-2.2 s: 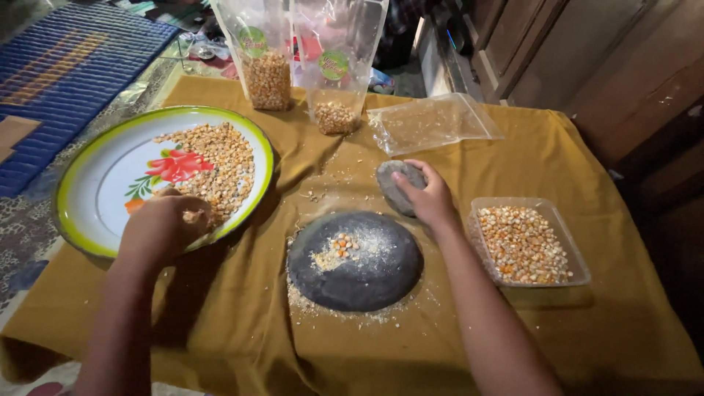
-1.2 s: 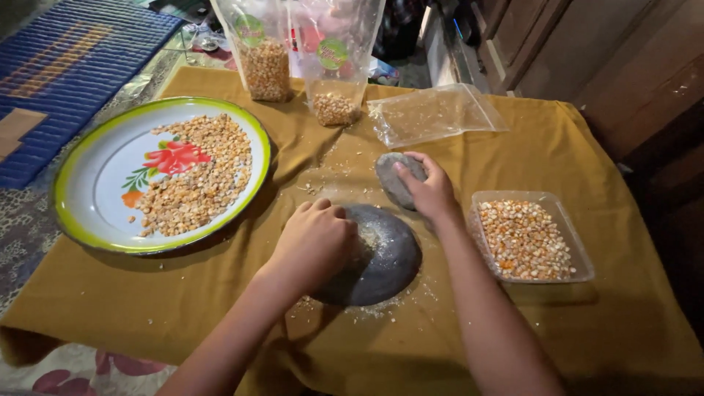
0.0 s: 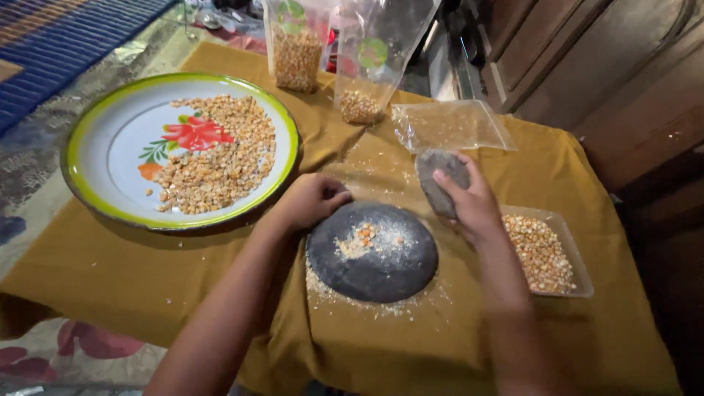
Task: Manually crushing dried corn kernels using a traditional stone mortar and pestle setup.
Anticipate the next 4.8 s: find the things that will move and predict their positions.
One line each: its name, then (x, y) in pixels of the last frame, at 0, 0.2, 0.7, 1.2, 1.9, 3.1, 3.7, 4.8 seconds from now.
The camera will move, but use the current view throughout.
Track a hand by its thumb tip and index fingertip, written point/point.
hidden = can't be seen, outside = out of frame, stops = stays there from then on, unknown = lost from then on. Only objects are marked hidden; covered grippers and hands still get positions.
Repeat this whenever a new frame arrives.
small grey stone pestle: (442, 181) (441, 223) (421, 235) (417, 233) (414, 227) (427, 218) (427, 177) (420, 185)
left hand: (351, 198)/(349, 199) (352, 197)/(350, 199) (351, 197)/(348, 198) (351, 197)/(349, 199) (352, 197)/(349, 199) (350, 198)/(350, 198) (353, 196)/(351, 199) (384, 244)/(383, 237)
right hand: (434, 174)/(449, 155) (428, 231)/(428, 198) (414, 247)/(398, 219) (406, 243)/(394, 217) (404, 235)/(393, 213) (421, 221)/(410, 197) (428, 158)/(432, 147) (418, 176)/(420, 156)

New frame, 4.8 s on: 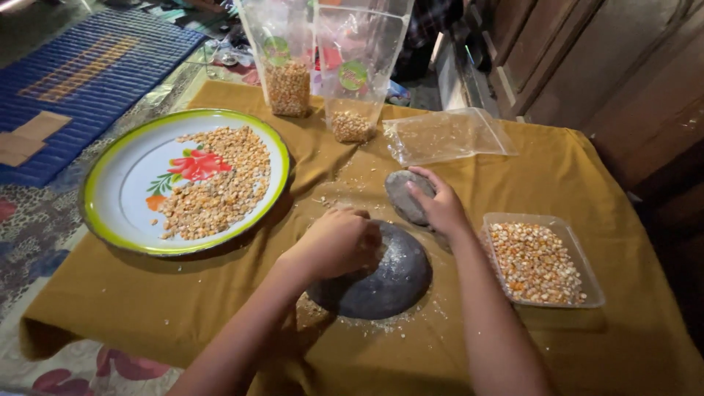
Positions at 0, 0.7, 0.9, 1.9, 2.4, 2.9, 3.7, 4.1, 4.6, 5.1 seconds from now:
small grey stone pestle: (409, 197) (409, 197) (408, 196) (410, 197) (410, 196) (408, 197) (409, 196) (413, 198) (383, 235) (388, 232)
left hand: (372, 259)/(372, 251) (264, 214)/(262, 209) (205, 209)/(203, 214) (357, 263)/(354, 260) (355, 255)/(351, 252) (363, 254)/(365, 255) (334, 210)/(332, 211) stops
right hand: (405, 188)/(408, 169) (407, 185)/(408, 166) (407, 183)/(408, 170) (411, 184)/(411, 169) (406, 186)/(407, 167) (406, 187)/(407, 168) (398, 198)/(408, 168) (403, 194)/(412, 168) (374, 242)/(364, 212) (373, 238)/(376, 211)

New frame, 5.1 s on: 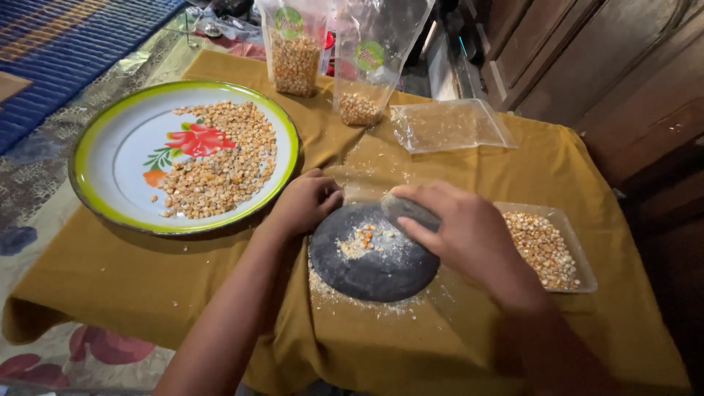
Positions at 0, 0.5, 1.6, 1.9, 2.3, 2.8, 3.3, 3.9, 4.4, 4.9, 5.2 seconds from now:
small grey stone pestle: (411, 217) (417, 215) (407, 217) (408, 214) (407, 225) (403, 223) (410, 221) (421, 175) stops
left hand: (343, 195)/(338, 195) (341, 194)/(338, 194) (343, 195)/(338, 196) (343, 194)/(338, 196) (342, 194)/(337, 195) (342, 194)/(337, 194) (342, 196)/(339, 196) (344, 193)/(340, 194) (389, 230)/(387, 227) (395, 236)/(394, 230) (355, 214)/(356, 208)
right hand: (397, 222)/(399, 196) (403, 222)/(399, 194) (398, 228)/(392, 204) (398, 221)/(389, 196) (399, 233)/(389, 209) (395, 234)/(386, 210) (398, 225)/(389, 198) (420, 165)/(424, 149) stops

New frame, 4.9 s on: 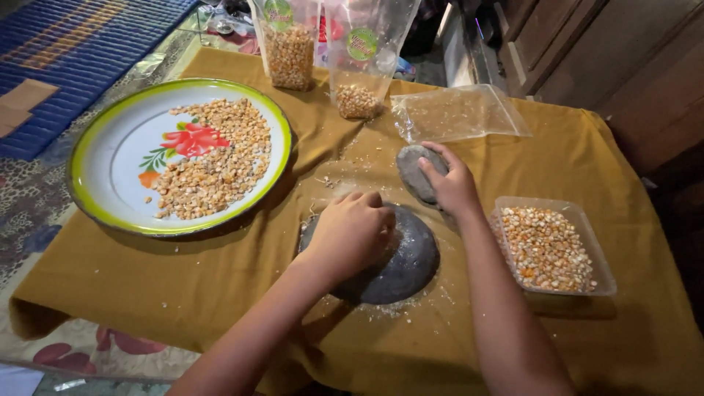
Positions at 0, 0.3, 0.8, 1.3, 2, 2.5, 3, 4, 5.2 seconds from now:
left hand: (389, 235)/(389, 229) (346, 212)/(348, 205) (185, 166)/(187, 164) (341, 225)/(349, 219) (373, 232)/(374, 223) (379, 240)/(385, 224) (405, 281)/(392, 245) (401, 264)/(392, 267) (331, 230)/(335, 225)

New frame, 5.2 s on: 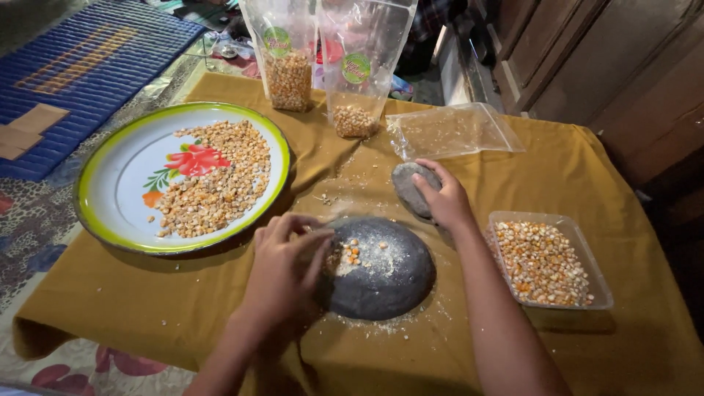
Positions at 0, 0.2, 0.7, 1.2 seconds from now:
left hand: (327, 246)/(331, 241) (333, 230)/(340, 218) (340, 207)/(339, 213) (337, 206)/(334, 214)
right hand: (414, 179)/(416, 160) (415, 176)/(417, 160) (415, 179)/(420, 160) (404, 201)/(411, 168)

